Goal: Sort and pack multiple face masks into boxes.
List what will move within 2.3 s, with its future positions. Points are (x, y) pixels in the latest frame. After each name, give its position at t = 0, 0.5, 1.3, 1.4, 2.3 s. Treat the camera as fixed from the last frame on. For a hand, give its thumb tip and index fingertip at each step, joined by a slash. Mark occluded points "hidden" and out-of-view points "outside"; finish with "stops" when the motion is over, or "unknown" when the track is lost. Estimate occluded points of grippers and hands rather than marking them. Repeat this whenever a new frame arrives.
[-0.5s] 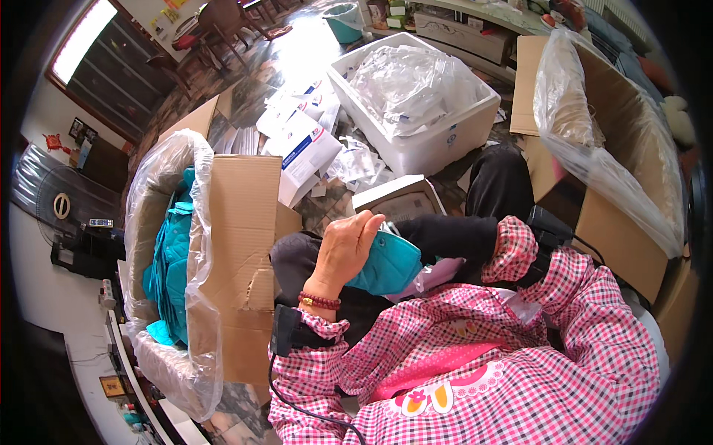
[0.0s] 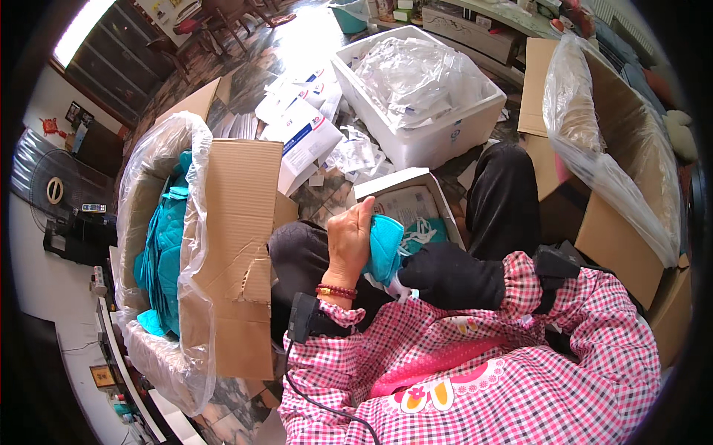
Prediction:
stack of teal face masks: (384, 249) (330, 244) (379, 247) (380, 243) (387, 269)
crumpled clear plastic wrapper: (399, 289) (399, 219) (401, 232) (404, 225) (401, 233)
left hand: (361, 200)/(362, 206) (300, 188)/(329, 217) (374, 215)/(378, 224) (382, 227)/(381, 224) (390, 218)/(377, 221)
right hand: (416, 296)/(407, 291) (399, 242)/(388, 229) (409, 238)/(405, 227) (415, 231)/(411, 221) (403, 242)/(391, 225)

